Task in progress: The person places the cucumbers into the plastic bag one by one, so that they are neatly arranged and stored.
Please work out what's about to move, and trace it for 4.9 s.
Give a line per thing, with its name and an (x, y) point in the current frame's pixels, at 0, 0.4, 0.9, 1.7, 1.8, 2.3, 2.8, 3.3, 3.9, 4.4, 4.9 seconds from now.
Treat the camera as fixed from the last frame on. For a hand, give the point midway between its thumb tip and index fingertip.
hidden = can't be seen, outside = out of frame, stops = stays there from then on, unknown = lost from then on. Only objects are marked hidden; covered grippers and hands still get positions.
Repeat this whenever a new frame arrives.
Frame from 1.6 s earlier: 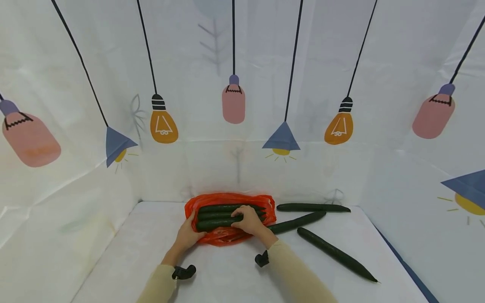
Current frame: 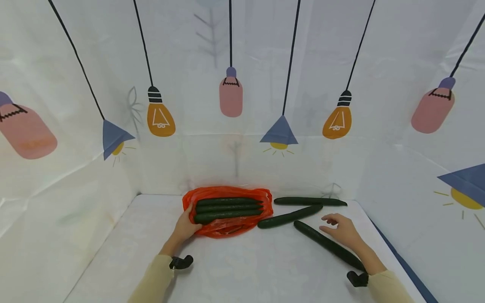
long dark green cucumber: (330, 245) (330, 245) (329, 242) (328, 240) (327, 239) (309, 219) (291, 208) (273, 200) (256, 192) (244, 194) (234, 197)
right hand: (324, 227) (332, 236) (328, 242) (326, 242) (326, 239) (309, 222) (289, 212) (271, 203) (252, 195) (241, 195) (231, 198)

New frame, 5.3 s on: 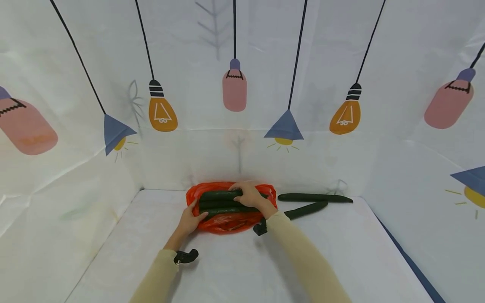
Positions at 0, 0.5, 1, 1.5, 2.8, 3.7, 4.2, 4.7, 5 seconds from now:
right hand: (231, 196) (226, 198) (225, 198) (226, 200) (227, 197) (267, 196) (288, 207) (297, 213) (297, 214)

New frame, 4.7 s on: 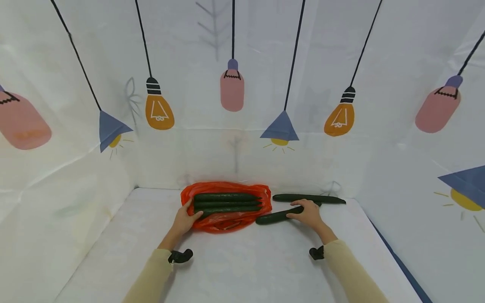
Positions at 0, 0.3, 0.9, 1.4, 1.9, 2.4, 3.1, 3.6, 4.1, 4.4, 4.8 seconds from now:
slightly curved green cucumber: (289, 214) (290, 214) (289, 216) (290, 217) (282, 210) (270, 205) (251, 200) (237, 200) (233, 200) (232, 202) (230, 203)
right hand: (291, 213) (291, 213) (286, 219) (286, 219) (279, 212) (265, 208) (243, 201) (230, 200) (224, 200) (221, 202) (220, 203)

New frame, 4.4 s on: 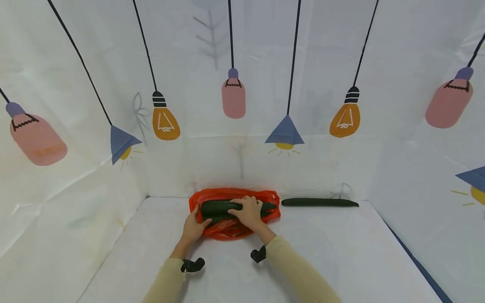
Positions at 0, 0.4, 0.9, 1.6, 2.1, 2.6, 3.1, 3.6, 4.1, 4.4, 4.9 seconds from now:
right hand: (228, 208) (227, 208) (227, 209) (226, 211) (229, 210) (230, 210) (230, 210) (241, 202) (266, 196) (280, 197) (301, 197)

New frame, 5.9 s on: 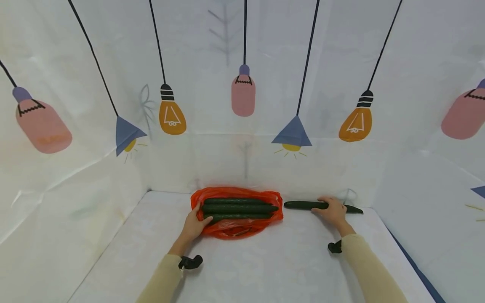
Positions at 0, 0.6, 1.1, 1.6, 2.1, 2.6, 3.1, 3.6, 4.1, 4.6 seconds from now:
long slender green cucumber: (324, 205) (323, 205) (321, 205) (317, 195) (318, 188) (315, 176) (287, 177) (266, 179) (249, 182) (239, 188)
right hand: (318, 206) (316, 208) (313, 206) (310, 195) (311, 185) (308, 175) (280, 176) (257, 178) (239, 182) (229, 187)

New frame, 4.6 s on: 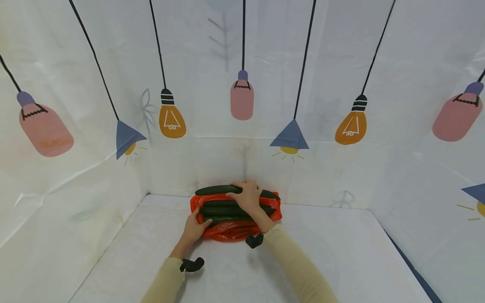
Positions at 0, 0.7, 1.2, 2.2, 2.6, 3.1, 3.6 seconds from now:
long slender green cucumber: (238, 190) (237, 195) (237, 199) stops
right hand: (228, 190) (228, 195) (229, 198) (229, 201) stops

